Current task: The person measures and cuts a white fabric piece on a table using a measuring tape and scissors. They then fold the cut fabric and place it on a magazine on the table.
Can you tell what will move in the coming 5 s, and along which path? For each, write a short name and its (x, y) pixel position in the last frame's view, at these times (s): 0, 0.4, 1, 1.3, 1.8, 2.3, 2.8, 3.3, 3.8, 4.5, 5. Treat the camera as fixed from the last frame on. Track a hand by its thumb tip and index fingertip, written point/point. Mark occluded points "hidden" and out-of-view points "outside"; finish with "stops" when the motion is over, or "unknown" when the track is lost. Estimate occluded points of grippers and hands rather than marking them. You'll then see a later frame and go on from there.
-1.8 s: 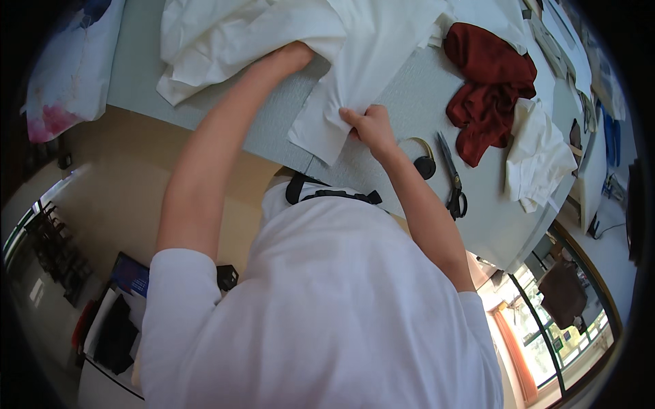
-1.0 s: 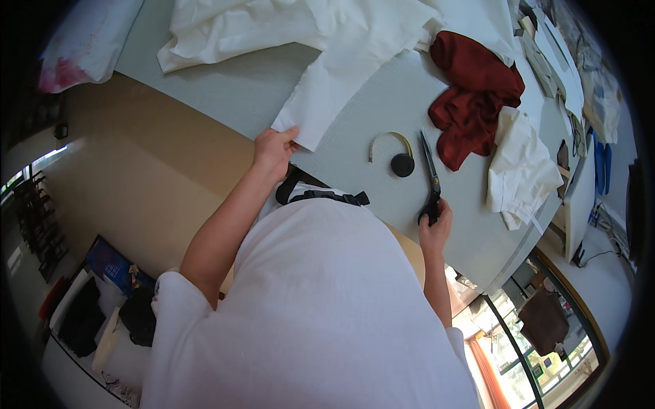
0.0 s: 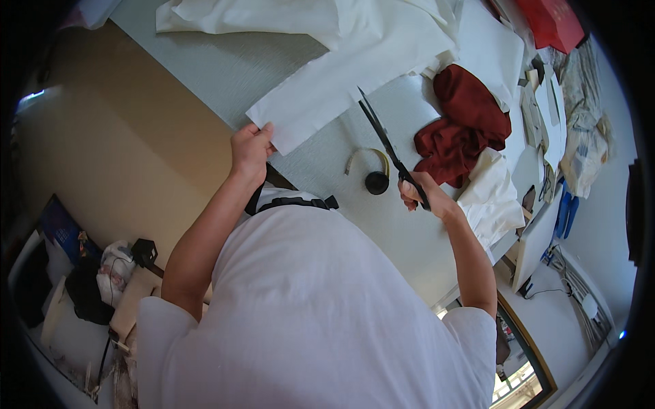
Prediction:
large white fabric: (353, 31) (351, 24) (350, 23) (351, 19) (346, 18) (348, 19) (345, 19) (352, 10) (352, 10) (352, 10) outside
black scissors: (396, 162) (392, 142) (390, 140) (384, 131) (382, 130) (380, 129) (372, 122) (372, 124) (399, 222) (404, 253) (417, 240)
small white fabric rectangle: hidden hidden hidden hidden hidden hidden hidden (296, 116) (323, 157) (406, 221) (406, 221)
left hand: (270, 122)/(276, 120) (270, 123)/(276, 121) (270, 124)/(276, 121) (271, 125)/(277, 123) (272, 125)/(277, 123) (271, 127)/(276, 124) (271, 127)/(276, 125) (267, 135)/(272, 132) (320, 163)/(326, 162) (368, 155)/(390, 129) outside
right hand: (402, 182)/(410, 196) (395, 167)/(408, 181) (393, 170)/(411, 180) (387, 159)/(405, 172) (383, 158)/(400, 173) (383, 157)/(399, 172) (376, 147)/(395, 163) (372, 159)/(393, 169) (376, 240)/(388, 252) (382, 257)/(382, 261) (398, 238)/(406, 241)

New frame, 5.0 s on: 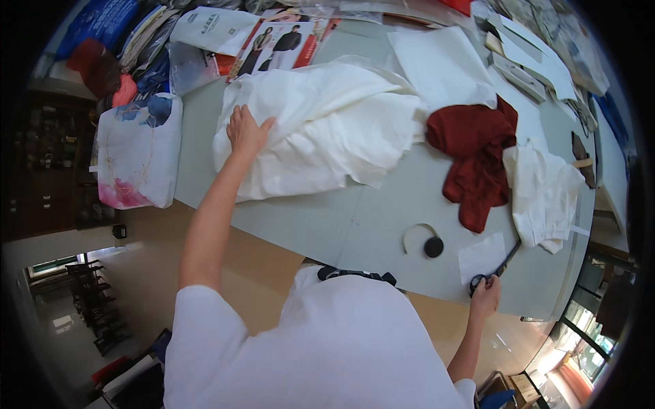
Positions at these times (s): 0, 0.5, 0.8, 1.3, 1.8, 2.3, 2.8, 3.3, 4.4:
large white fabric: (317, 128) (284, 137) (288, 139) (275, 141) (289, 155) (183, 113) (132, 189) (146, 166) (138, 131)
left hand: (271, 120)/(245, 106) (303, 216)/(307, 211) (218, 125)/(216, 123) (278, 217)/(274, 217) (263, 107)/(270, 111) (120, 74)/(138, 51) (85, 155)/(107, 119) (159, 162)/(167, 149) (79, 50)/(74, 50)
right hand: (482, 278)/(492, 276) (360, 205)/(367, 198) (368, 208)/(374, 202) (314, 116)/(318, 111) (326, 111)/(337, 104) (219, 130)/(276, 54) (132, 127)/(158, 52) unknown

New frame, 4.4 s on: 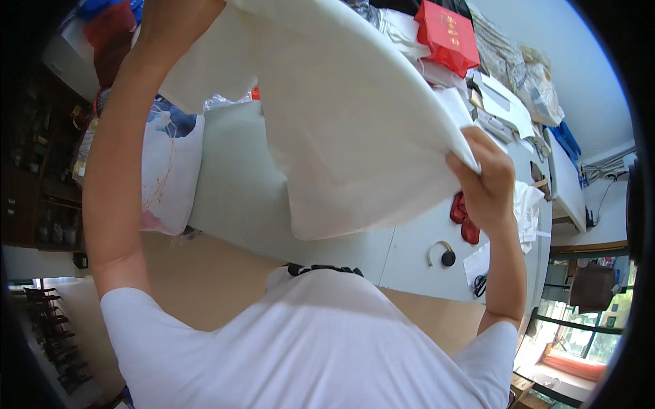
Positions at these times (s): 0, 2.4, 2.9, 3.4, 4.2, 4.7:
large white fabric: (343, 123) (302, 107) (322, 87) (358, 55) (321, 209) (314, 202)

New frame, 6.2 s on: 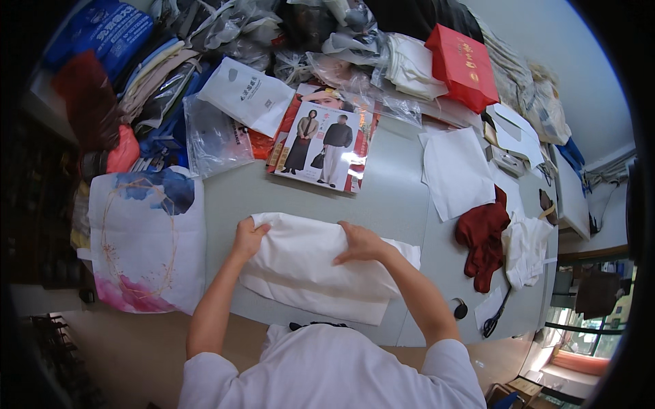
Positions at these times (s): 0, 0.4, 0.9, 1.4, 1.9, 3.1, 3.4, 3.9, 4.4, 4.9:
large white fabric: (322, 266) (318, 261) (325, 275) (340, 273) (353, 297) (348, 241) (333, 267) (332, 275) (322, 275) (317, 259)
left hand: (269, 226)/(270, 221) (239, 262)/(235, 266) (288, 271)/(289, 269) (307, 300)/(307, 295) (336, 273)/(341, 261) (259, 242)/(266, 241) (274, 281)/(267, 284) (342, 279)/(340, 256) (281, 283)/(261, 267) (337, 302)/(338, 278)
right hand: (339, 255)/(346, 220) (357, 280)/(359, 253) (371, 263)/(366, 261) (407, 282)/(417, 269) (425, 300)/(421, 286) (449, 207)/(437, 203) (402, 276)/(403, 281) (383, 276)/(386, 266) (374, 278)/(373, 264) (349, 280)/(344, 271)

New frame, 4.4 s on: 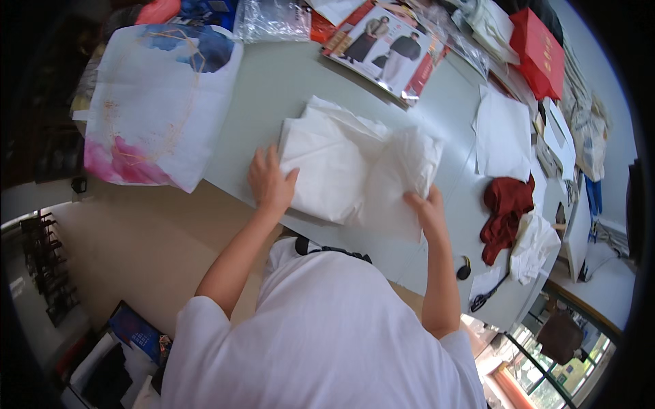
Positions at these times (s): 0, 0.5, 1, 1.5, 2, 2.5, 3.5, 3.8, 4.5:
large white fabric: (358, 172) (363, 151) (368, 163) (394, 38) (393, 33) (383, 26) stops
round black tape measure: (464, 272) (464, 272) (464, 272) (464, 272) (464, 272) (464, 272) (456, 231) (461, 211) (461, 211)
left hand: (302, 174)/(285, 151) (364, 208)/(372, 182) (326, 109)/(328, 108) (329, 53)/(331, 37) (407, 64)/(410, 44) (394, 168)/(409, 150) (441, 126)/(445, 118) (447, 62)/(445, 59) outside
right hand: (408, 196)/(408, 183) (382, 188)/(376, 180) (385, 178)/(385, 173) (412, 53)/(412, 55) (417, 161)/(417, 161) (421, 276)/(423, 274) (441, 231)/(462, 225) (445, 215)/(463, 207) (446, 217)/(462, 209)

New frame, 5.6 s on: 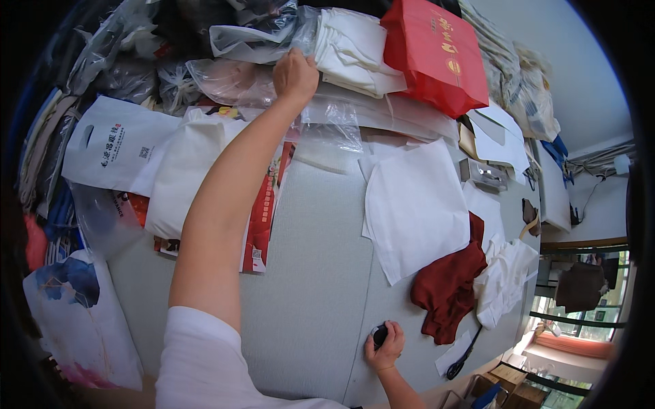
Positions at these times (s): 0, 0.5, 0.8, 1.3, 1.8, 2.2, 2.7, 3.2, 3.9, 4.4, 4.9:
stack of folded white cloth: (353, 53) (361, 55) (364, 56) (350, 79) (185, 131) (194, 168) (193, 176) (213, 170) stops
left hand: (313, 60)/(299, 61) (339, 62)/(321, 63) (350, 70)/(341, 75) (320, 83)/(323, 76) (141, 159)/(156, 154) (130, 164)/(122, 142) (222, 172)/(205, 141) (223, 51)/(199, 49) (213, 49)/(210, 49) (220, 77)/(220, 80) (264, 94)/(255, 97)

